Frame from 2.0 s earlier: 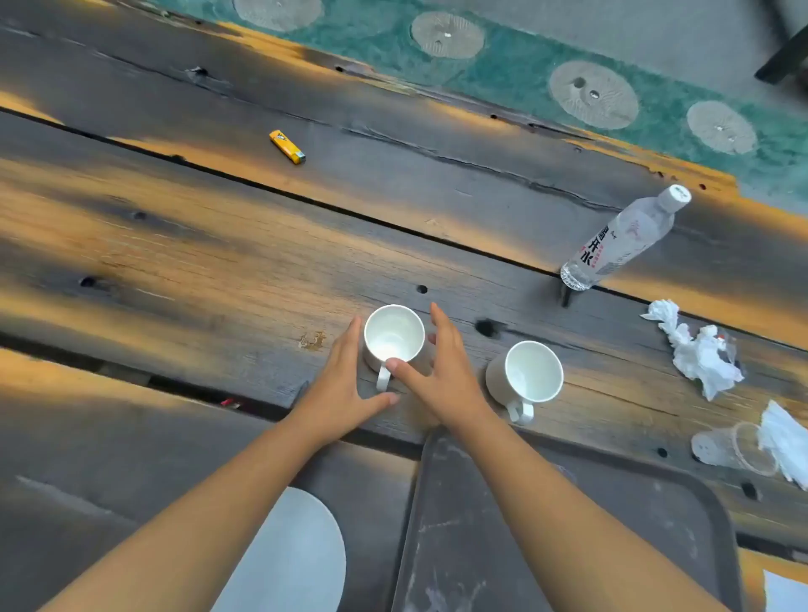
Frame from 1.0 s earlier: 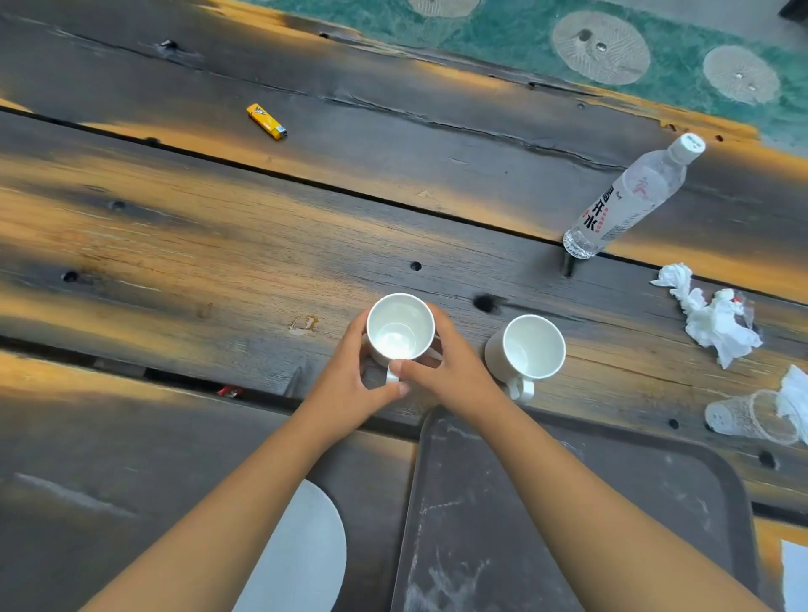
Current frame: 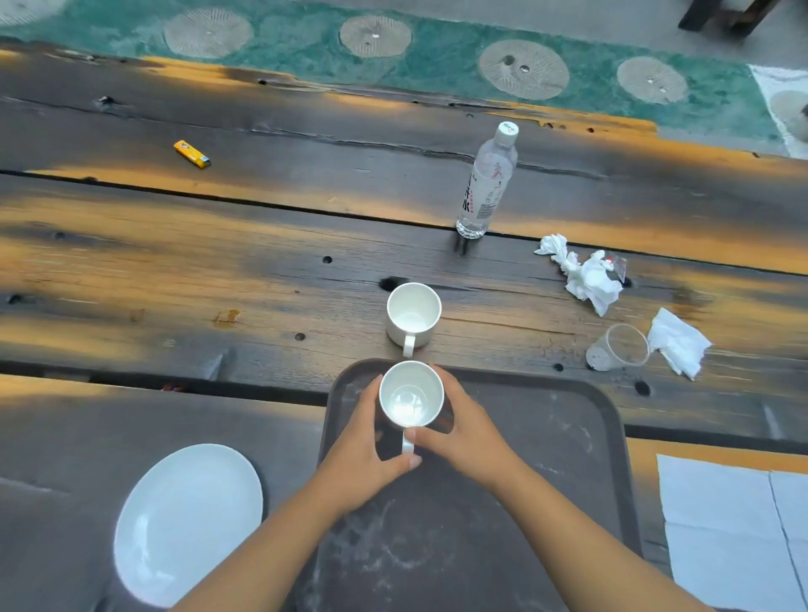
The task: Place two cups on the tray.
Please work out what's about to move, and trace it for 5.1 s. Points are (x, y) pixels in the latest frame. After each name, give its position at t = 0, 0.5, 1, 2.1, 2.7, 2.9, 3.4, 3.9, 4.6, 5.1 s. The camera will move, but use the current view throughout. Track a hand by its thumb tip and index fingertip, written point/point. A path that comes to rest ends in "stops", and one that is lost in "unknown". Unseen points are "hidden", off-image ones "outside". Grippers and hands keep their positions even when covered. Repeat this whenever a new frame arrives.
white mug: (413, 314) (413, 314) (413, 314) (413, 314) (413, 314) (413, 314) (413, 312) (436, 300) (535, 337) (549, 396)
left hand: (422, 456)/(393, 374) (435, 461)/(410, 384) (431, 453)/(405, 375) (433, 446)/(406, 368) (404, 380)/(379, 341) (404, 350)/(381, 313) (419, 346)/(403, 293) (442, 339)/(424, 286) (554, 386)/(520, 322) (565, 446)/(531, 372)
right hand: (407, 432)/(417, 365) (423, 442)/(431, 376) (421, 431)/(427, 369) (420, 425)/(427, 361) (438, 363)/(448, 325) (427, 335)/(440, 301) (412, 341)/(420, 297) (435, 327)/(442, 282) (543, 370)/(543, 319) (553, 429)/(558, 375)

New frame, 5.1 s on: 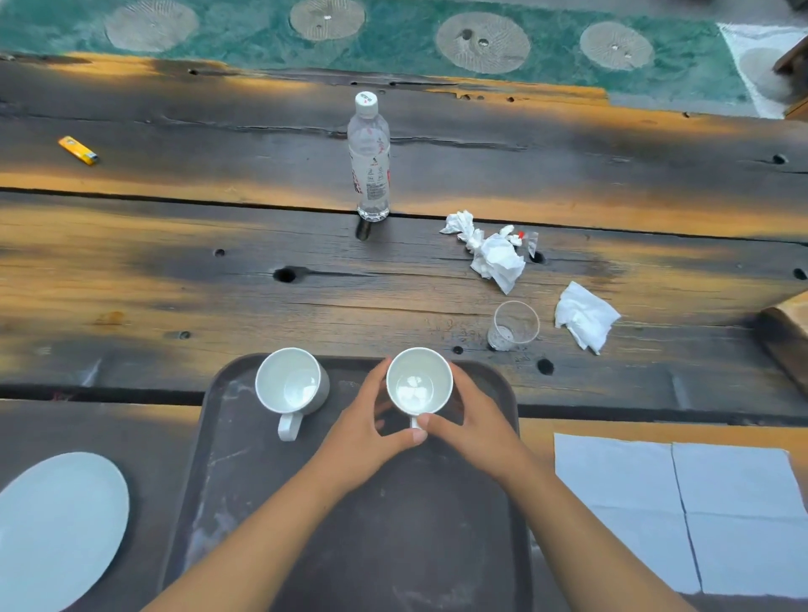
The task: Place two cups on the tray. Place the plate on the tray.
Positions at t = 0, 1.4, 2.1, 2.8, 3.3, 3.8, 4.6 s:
left hand: (426, 434)/(400, 359) (428, 447)/(414, 368) (427, 448)/(397, 368) (397, 508)/(387, 430) (376, 507)/(362, 466) (249, 535)/(242, 495) outside
right hand: (418, 417)/(425, 360) (427, 422)/(434, 367) (436, 423)/(457, 369) (433, 489)/(445, 438) (423, 503)/(435, 463) (284, 520)/(294, 476) (99, 529)/(125, 491)

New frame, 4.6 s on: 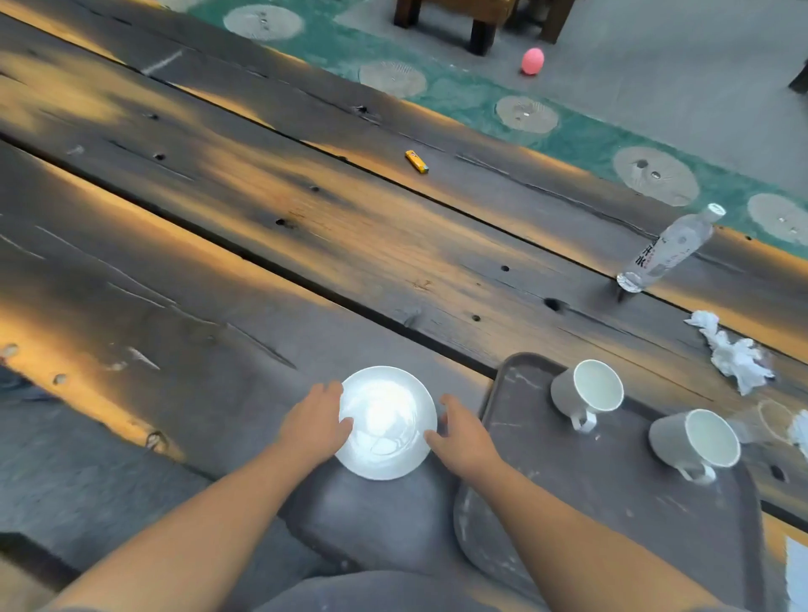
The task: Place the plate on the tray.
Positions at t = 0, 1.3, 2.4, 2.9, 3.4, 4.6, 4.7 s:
white plate: (383, 423) (407, 422) (549, 496) (556, 505) stops
left hand: (350, 416)/(339, 394) (360, 400)/(348, 415) (500, 460)/(492, 471) (507, 469)/(497, 480) (502, 471)/(497, 481) (503, 464)/(499, 457) (509, 465)/(505, 457)
right hand: (425, 432)/(437, 413) (466, 422)/(457, 430) (611, 518)/(612, 535) (618, 524)/(623, 540) (615, 525)/(618, 539) (615, 525)/(622, 519) (615, 524)/(623, 511)

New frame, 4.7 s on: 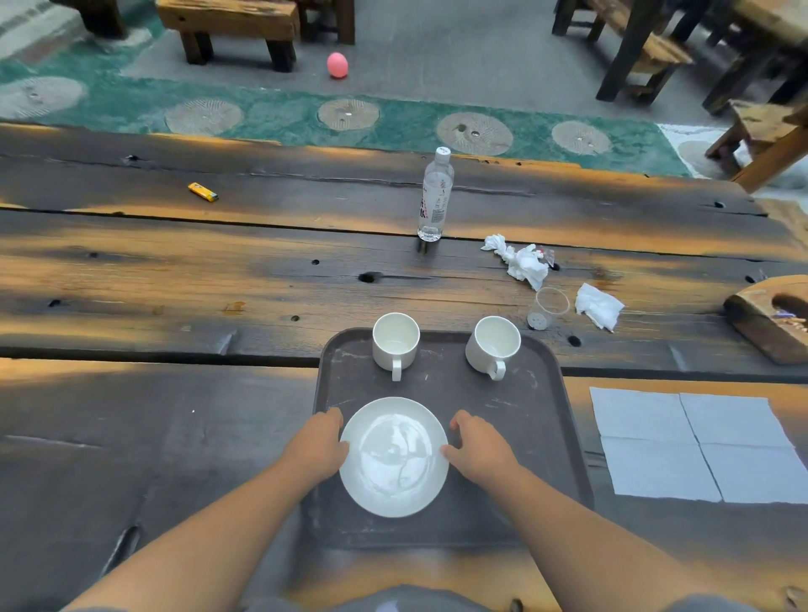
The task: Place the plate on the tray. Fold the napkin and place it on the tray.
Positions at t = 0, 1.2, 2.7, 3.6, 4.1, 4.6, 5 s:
white paper napkin: (649, 442) (649, 442) (641, 452) (647, 456) (653, 456) (595, 478) (525, 473)
left hand: (342, 440)/(338, 434) (577, 437)/(564, 419) (619, 437)/(608, 425) (612, 442)/(613, 445) (616, 456)/(621, 456) (558, 461)/(554, 463) (478, 451)/(480, 452)
right hand: (446, 445)/(455, 431) (616, 440)/(615, 420) (685, 452)/(682, 447) (695, 455)/(701, 451) (695, 460)/(713, 463) (632, 458)/(648, 465) (566, 449)/(575, 454)

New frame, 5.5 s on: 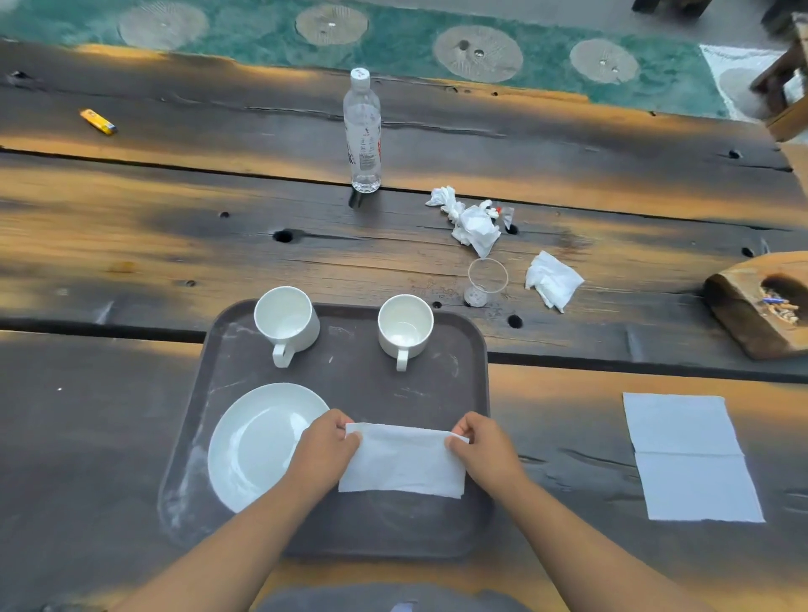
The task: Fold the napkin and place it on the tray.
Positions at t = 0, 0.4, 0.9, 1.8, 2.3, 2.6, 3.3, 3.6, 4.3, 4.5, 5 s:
white paper napkin: (689, 454) (689, 454) (689, 454) (689, 454) (689, 454) (689, 454) (685, 457) (686, 465) (697, 472) (693, 475) (606, 464)
left hand: (351, 433)/(350, 436) (349, 433)/(349, 436) (351, 431)/(350, 431) (414, 441)/(411, 438) (574, 461)/(567, 454) (628, 459)/(617, 445) (648, 454)/(641, 434) (649, 458)/(644, 442) (644, 455)/(639, 459) (633, 462)/(636, 466) (536, 466)/(544, 467)
right hand: (452, 437)/(459, 445) (452, 430)/(456, 437) (452, 428)/(455, 434) (498, 448)/(497, 446) (660, 480)/(660, 475) (718, 475)/(719, 464) (728, 468)/(726, 447) (730, 469)/(737, 464) (755, 476)/(757, 476) (751, 478)/(761, 482) (654, 470)/(660, 476)

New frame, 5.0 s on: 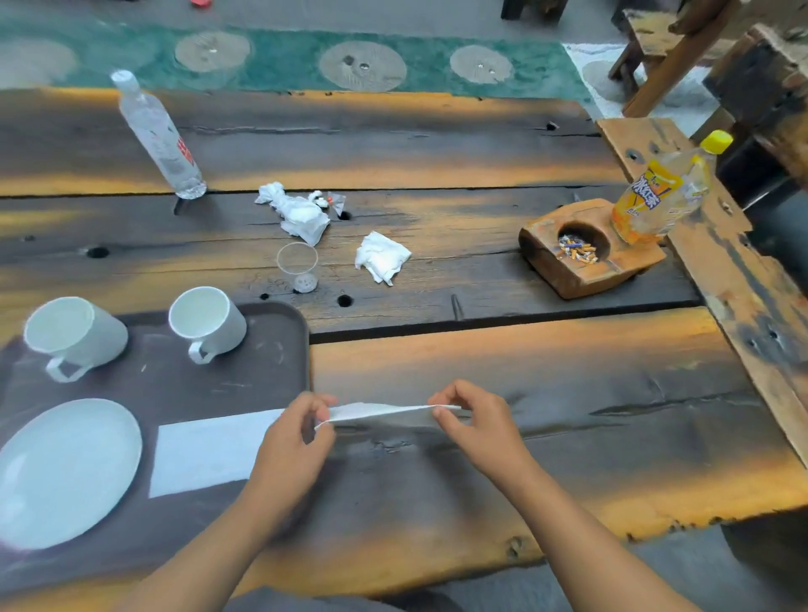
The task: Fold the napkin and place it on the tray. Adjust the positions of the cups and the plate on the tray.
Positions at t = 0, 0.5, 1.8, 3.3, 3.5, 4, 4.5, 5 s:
white paper napkin: (385, 411) (253, 461) (235, 454) stops
left hand: (325, 428)/(325, 425) (179, 456)/(173, 461) (170, 436)/(168, 437) (135, 440)/(150, 435) (140, 438)/(156, 430) (157, 429)/(161, 423) (119, 438)/(126, 427) (45, 414)/(40, 402)
right hand: (438, 409)/(439, 413) (307, 430)/(311, 435) (276, 412)/(273, 420) (279, 406)/(277, 414) (266, 415)/(271, 420) (256, 420)/(267, 415) (202, 426)/(216, 417) (117, 398)/(132, 392)

